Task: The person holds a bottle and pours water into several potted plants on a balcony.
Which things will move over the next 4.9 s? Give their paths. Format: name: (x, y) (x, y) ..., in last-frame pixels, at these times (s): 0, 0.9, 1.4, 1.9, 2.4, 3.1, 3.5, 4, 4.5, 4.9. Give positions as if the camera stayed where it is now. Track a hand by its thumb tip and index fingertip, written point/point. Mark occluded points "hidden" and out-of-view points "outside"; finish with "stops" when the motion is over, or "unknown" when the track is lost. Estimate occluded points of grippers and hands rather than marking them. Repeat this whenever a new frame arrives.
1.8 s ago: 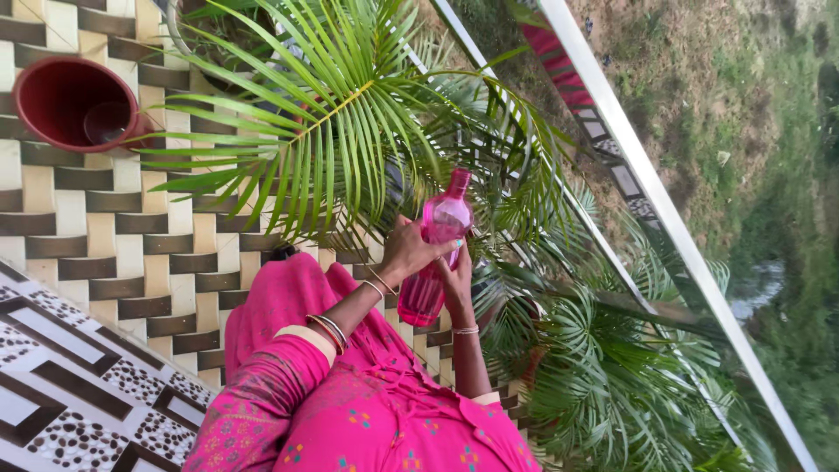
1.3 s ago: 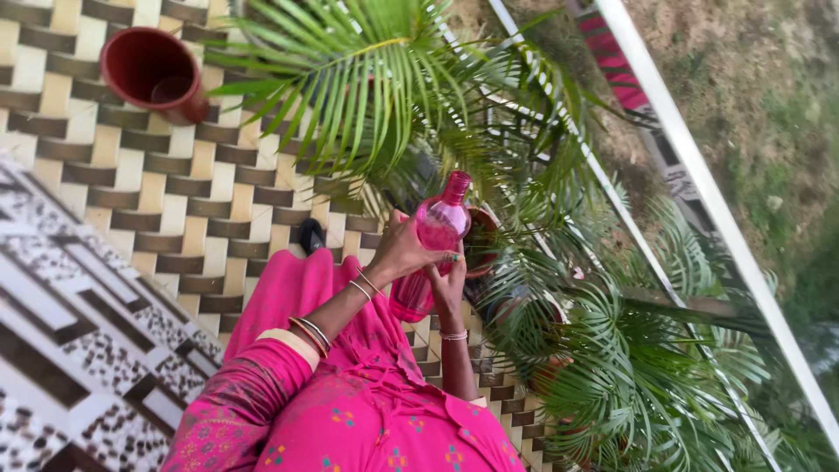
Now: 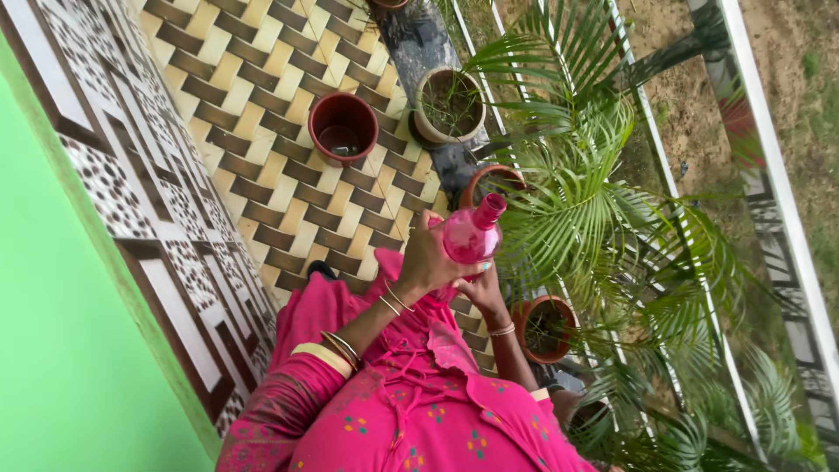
pink translucent plastic bottle: (467, 244) (377, 99) (388, 27) (432, 71) (442, 48) (434, 56) (440, 50) (442, 55) (441, 56) (443, 12)
left hand: (485, 270)/(461, 222) (400, 105)/(389, 82) (371, 52)/(362, 17) (410, 91)/(417, 72) (436, 50)/(431, 62) (432, 53)/(425, 62) (442, 41)/(439, 56) (448, 43)/(435, 59) (444, 47)/(437, 61) (435, 10)/(440, 27)
right hand: (453, 285)/(466, 237) (361, 153)/(379, 126) (364, 44)/(394, 33) (410, 61)/(440, 75) (421, 27)/(452, 57) (417, 39)/(447, 73) (425, 38)/(449, 70) (427, 49)/(444, 75) (426, 47)/(444, 70) outside/(450, 29)

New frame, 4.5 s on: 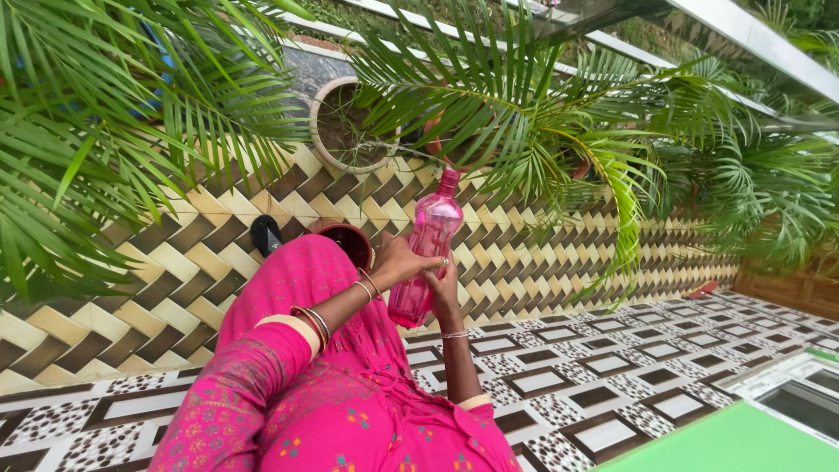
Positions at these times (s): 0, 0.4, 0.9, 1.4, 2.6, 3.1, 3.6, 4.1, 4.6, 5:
pink translucent plastic bottle: (427, 249) (423, 264) (398, 309) (333, 369) (85, 350) (57, 304) (16, 220) (28, 183) outside outside
left hand: (440, 264)/(420, 244) (433, 288)/(415, 252) (409, 333)/(388, 294) (350, 399)/(330, 352) (92, 392)/(83, 333) (80, 332)/(73, 286) (23, 239)/(36, 217) (25, 202)/(49, 190) outside/(0, 168) outside/(13, 164)
right hand: (422, 269)/(431, 243) (413, 292)/(429, 251) (385, 348)/(411, 293) (322, 400)/(347, 347) (67, 394)/(122, 315) (25, 353)/(82, 275) (17, 260)/(43, 193) (24, 222)/(54, 161) outside/(4, 145) outside/(1, 145)

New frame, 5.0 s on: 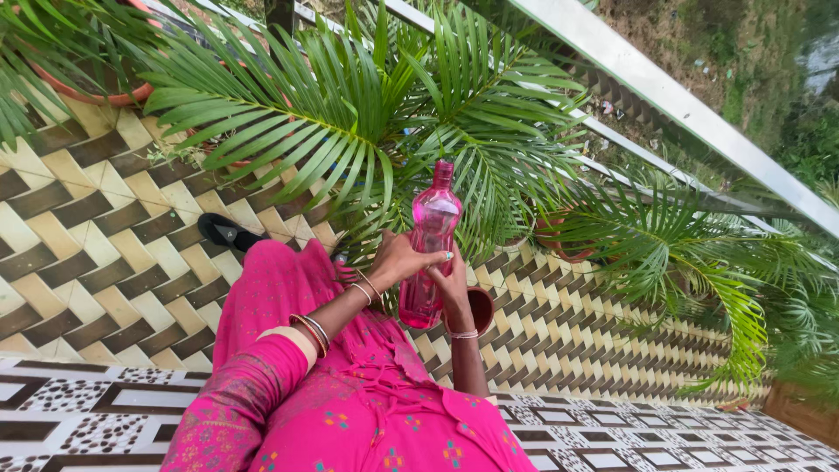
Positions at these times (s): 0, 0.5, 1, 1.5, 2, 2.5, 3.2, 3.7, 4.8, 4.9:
pink translucent plastic bottle: (430, 245) (430, 248) (434, 249) (435, 251) (439, 247) (427, 258) (285, 277) (233, 240) (34, 108) (18, 106)
left hand: (445, 259)/(432, 245) (444, 260)/(430, 248) (449, 262)/(432, 254) (450, 266)/(437, 254) (452, 269)/(436, 244) (439, 290)/(426, 256) (286, 310)/(268, 274) (241, 268)/(240, 228) (44, 124)/(51, 96) (14, 117)/(46, 108)
right hand: (426, 265)/(437, 237) (425, 267)/(436, 237) (429, 268)/(439, 241) (430, 271)/(443, 240) (428, 269)/(459, 236) (405, 280)/(446, 248) (262, 318)/(297, 262) (217, 274)/(257, 222) (15, 138)/(59, 84) outside/(55, 94)

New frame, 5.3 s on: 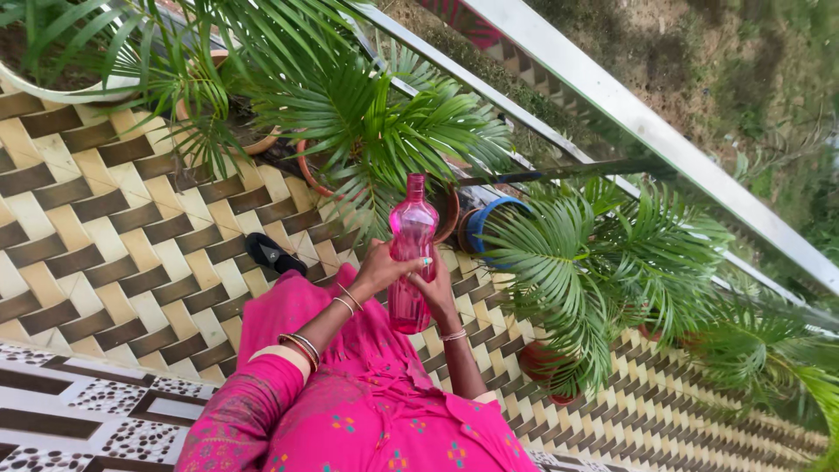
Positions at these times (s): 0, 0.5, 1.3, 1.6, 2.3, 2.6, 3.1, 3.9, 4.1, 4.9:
pink translucent plastic bottle: (412, 253) (415, 243) (414, 235) (411, 228) (313, 182) (293, 174) (269, 158) (252, 142) (254, 143) (163, 101)
left hand: (422, 264)/(415, 250) (429, 252)/(418, 234) (427, 241)/(413, 227) (426, 240)/(411, 214) (326, 191)/(314, 174) (299, 177)/(291, 154) (269, 155)/(265, 141) (253, 138)/(260, 135) (265, 144)/(263, 144) (159, 103)/(155, 85)
right hand: (409, 274)/(423, 240) (414, 261)/(427, 231) (413, 251)/(425, 224) (407, 246)/(420, 211) (313, 206)/(326, 162) (301, 197)/(317, 158) (276, 179)/(297, 141) (251, 160)/(267, 132) (248, 159)/(262, 129) (176, 130)/(198, 83)

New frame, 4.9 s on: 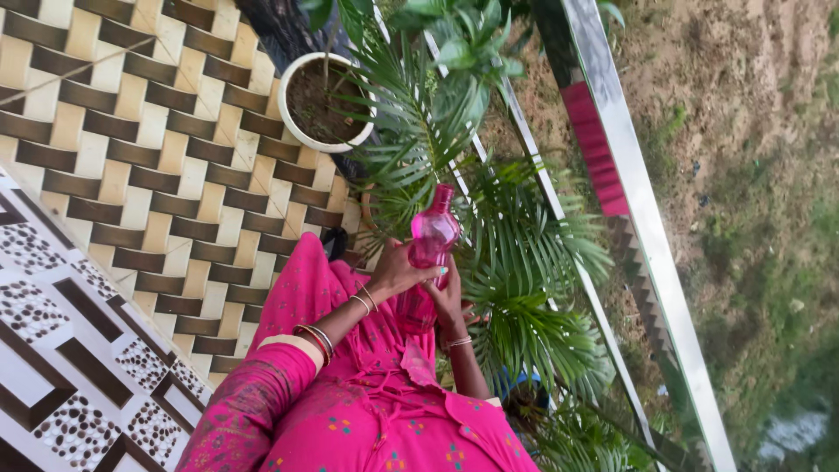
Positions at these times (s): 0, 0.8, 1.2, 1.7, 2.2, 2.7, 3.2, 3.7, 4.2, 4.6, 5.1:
pink translucent plastic bottle: (429, 258) (396, 207) (384, 195) (370, 190) (356, 181) (346, 161) (261, 76) outside outside outside outside
left hand: (440, 276)/(433, 248) (408, 213)/(404, 189) (394, 200)/(386, 177) (377, 193)/(370, 197) (366, 183)/(360, 187) (350, 162)/(349, 148) (266, 89)/(258, 66) outside outside outside outside
right hand: (421, 278)/(448, 249) (395, 231)/(414, 196) (384, 218)/(410, 189) (367, 209)/(398, 185) (353, 195)/(380, 177) (344, 187)/(372, 166) (265, 108)/(298, 81) outside outside outside outside

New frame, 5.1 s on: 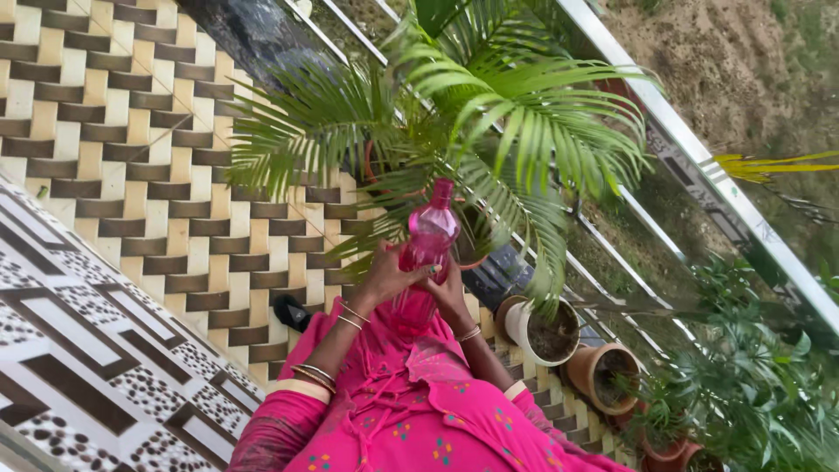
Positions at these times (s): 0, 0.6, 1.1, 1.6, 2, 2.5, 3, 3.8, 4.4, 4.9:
pink translucent plastic bottle: (425, 256) (397, 239) (373, 192) (388, 203) (383, 202) (384, 196) (378, 193) (393, 195) (402, 197) (397, 181)
left hand: (436, 273)/(423, 245) (400, 250)/(391, 233) (376, 201)/(373, 192) (396, 196)/(390, 199) (391, 195)/(394, 191) (392, 193)/(390, 192) (393, 193)/(389, 184) (384, 199)/(403, 187) (406, 188)/(398, 194) (402, 168)/(400, 173)
right hand: (416, 275)/(426, 246) (386, 246)/(403, 230) (363, 194)/(385, 181) (386, 200)/(407, 192) (385, 200)/(406, 195) (378, 192)/(396, 189) (370, 190)/(385, 184) (394, 187)/(404, 185) (406, 195)/(422, 192) (398, 185)/(412, 188)

